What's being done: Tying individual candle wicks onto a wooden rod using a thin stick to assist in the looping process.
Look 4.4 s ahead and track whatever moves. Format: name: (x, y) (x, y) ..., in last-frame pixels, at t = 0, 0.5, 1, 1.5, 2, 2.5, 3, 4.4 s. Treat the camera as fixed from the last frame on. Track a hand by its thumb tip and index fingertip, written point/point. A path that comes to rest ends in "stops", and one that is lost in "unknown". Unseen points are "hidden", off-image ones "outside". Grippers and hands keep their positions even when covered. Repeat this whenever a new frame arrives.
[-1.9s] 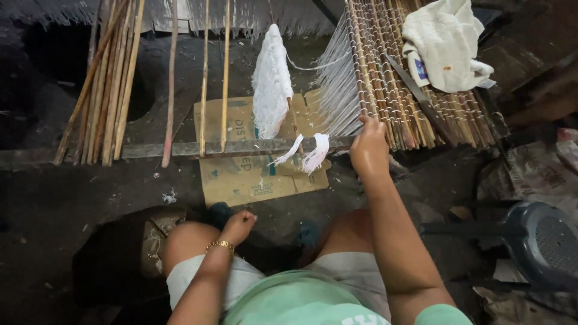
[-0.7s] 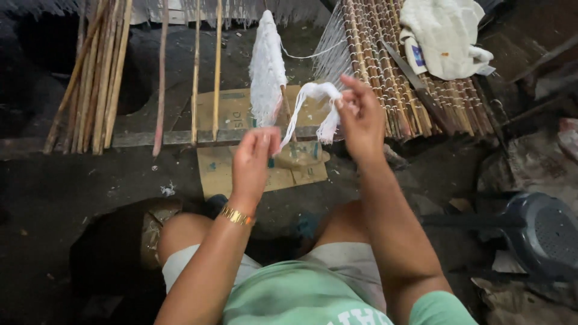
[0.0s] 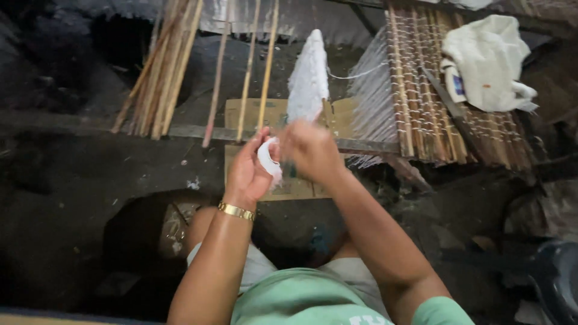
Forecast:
small bundle of white wicks: (267, 160) (251, 164) (295, 168) (314, 174) (327, 183) (322, 175) (328, 172) (316, 191)
pointed light wooden rod: (269, 56) (288, 44) (410, 243) (413, 242) (403, 207) (395, 202) (398, 209) (242, 138)
left hand: (262, 136)/(267, 130) (230, 130)/(248, 124) (274, 136)/(293, 135) (316, 158)/(325, 140) (339, 168)/(342, 165) (320, 151)/(322, 151) (325, 154)/(325, 154) (231, 126)/(240, 118)
right hand: (282, 142)/(286, 146) (294, 111)/(299, 81) (337, 197)/(354, 204) (351, 196)/(364, 206) (367, 184)/(374, 185) (367, 186)/(376, 186) (364, 188)/(376, 190) (386, 207)/(376, 201)

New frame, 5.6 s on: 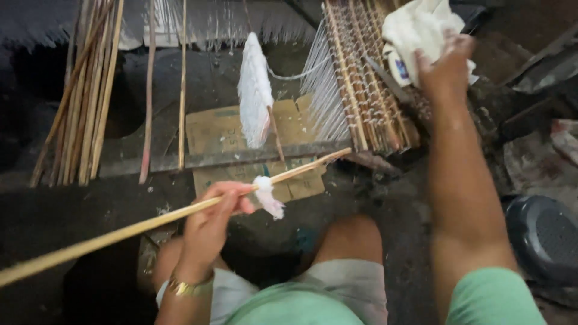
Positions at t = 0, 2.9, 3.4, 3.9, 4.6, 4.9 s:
small bundle of white wicks: (268, 197) (106, 228) (95, 227) (150, 232) (271, 223) (310, 231)
pointed light wooden rod: (181, 213) (63, 197) (65, 206) (141, 213) (204, 220) (204, 229)
off-white towel: (424, 38) (438, 289) (481, 150) (497, 100) (434, 98) (434, 98)
left hand: (232, 192)/(250, 189) (19, 266)/(32, 263) (9, 276)/(29, 280) (58, 259)/(79, 251) (239, 209)/(259, 212) (276, 213)/(297, 211)
right hand: (418, 49)/(447, 29) outside unknown

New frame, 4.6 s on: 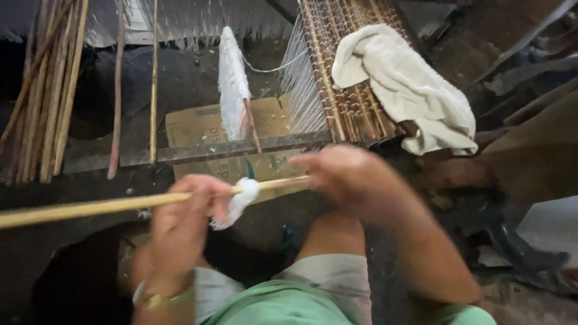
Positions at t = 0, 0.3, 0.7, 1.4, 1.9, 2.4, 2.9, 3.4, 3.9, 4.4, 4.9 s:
small bundle of white wicks: (238, 201) (277, 207) (278, 196) (265, 189) (263, 193) (260, 194) (269, 193) (277, 189) (265, 195) stops
pointed light wooden rod: (167, 199) (168, 208) (146, 181) (171, 161) (176, 150) (179, 154) (176, 150) (185, 159) (201, 159) (215, 157) (189, 147)
left hand: (203, 187)/(226, 191) (241, 190)/(264, 189) (272, 196)/(277, 191) (262, 184)/(268, 181) (262, 182)/(260, 183) (245, 175)/(247, 180) (250, 177)/(252, 180) (277, 193)/(265, 187) (241, 182)/(242, 181) (210, 169)/(212, 166) (220, 160)/(235, 176)
right hand: (311, 179)/(293, 163) (285, 200)/(279, 190) (292, 172)/(283, 174) (268, 185)/(278, 170) (279, 162)/(286, 169) (269, 178)/(286, 176) (274, 176)/(285, 179) (283, 167)/(281, 176) (277, 173)/(284, 172) (290, 170)/(294, 166) (277, 167)/(279, 167)

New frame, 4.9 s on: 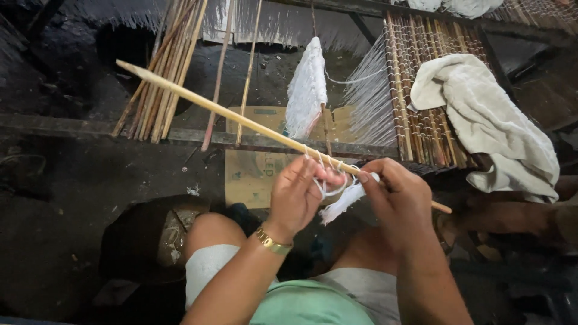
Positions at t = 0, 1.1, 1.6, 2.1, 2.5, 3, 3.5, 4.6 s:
small bundle of white wicks: (346, 199) (364, 182) (375, 187) (389, 193) (385, 195) (333, 203) (355, 190) (342, 198)
pointed light wooden rod: (284, 140) (326, 144) (330, 141) (334, 139) (319, 139) (244, 147) (219, 137) (226, 119)
left hand: (312, 156)/(322, 174) (238, 141)/(249, 139) (217, 174)/(231, 179) (261, 147)/(268, 116) (270, 155)/(280, 125) (306, 168)/(316, 159) (358, 188)/(349, 190) (312, 169)/(321, 173)
right hand: (360, 174)/(362, 175) (401, 169)/(406, 172) unknown

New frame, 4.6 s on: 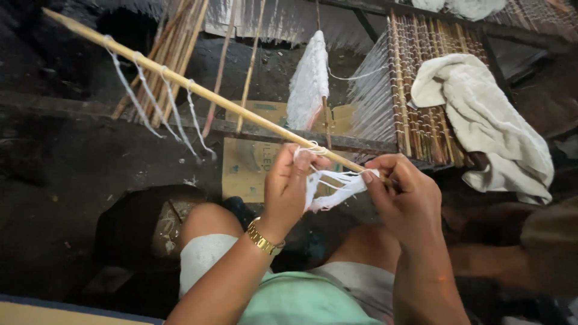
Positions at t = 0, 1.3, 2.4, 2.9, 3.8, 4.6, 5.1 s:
small bundle of white wicks: (343, 190) (339, 186) (344, 192) (343, 193) (406, 174) (355, 196) (361, 183)
pointed light wooden rod: (230, 107) (238, 112) (227, 109) (238, 111) (312, 89) (198, 94) (200, 99)
left hand: (314, 161)/(323, 165) (312, 161)/(315, 153) (304, 156)/(295, 150) (253, 137)/(265, 143) (287, 172)/(289, 174) (344, 168)/(351, 172) (360, 181)/(358, 177)
right hand: (365, 175)/(394, 197) (365, 166)/(367, 163) (369, 170)/(379, 180) (366, 170)/(376, 171) (436, 147)/(440, 144) (377, 175)/(377, 169) (377, 174)/(379, 187)

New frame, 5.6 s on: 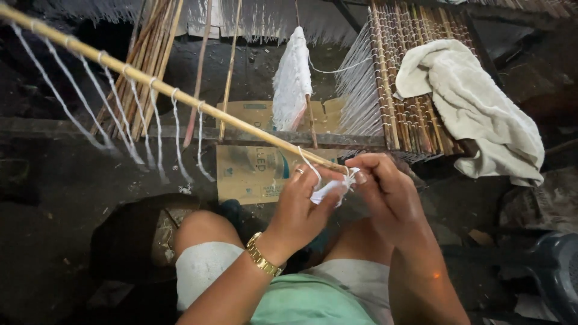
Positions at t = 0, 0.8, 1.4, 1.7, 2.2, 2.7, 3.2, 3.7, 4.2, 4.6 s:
small bundle of white wicks: (332, 187) (343, 181) (330, 193) (344, 181) (332, 193) (346, 189) (344, 193) (354, 185) (361, 178) (348, 178)
pointed light wooden rod: (181, 96) (174, 112) (171, 114) (170, 100) (173, 112) (178, 108) (200, 100) (210, 102) (226, 88) (179, 107)
left hand: (345, 188)/(342, 182) (335, 181)/(335, 181) (311, 177)/(316, 183) (336, 194)/(333, 186) (326, 178)/(328, 176) (275, 149)/(286, 161) (267, 149)/(277, 165) (246, 146)/(258, 148) (298, 180)/(307, 182) (332, 165)/(340, 170)
right hand: (361, 171)/(350, 163) (361, 164)/(351, 162) (347, 177)/(343, 167) (350, 175)/(346, 166) (354, 167)/(349, 163) (360, 177)/(364, 176) (361, 173)/(359, 172) (375, 163)/(375, 162) (403, 145)/(393, 140) (376, 164)/(370, 157)

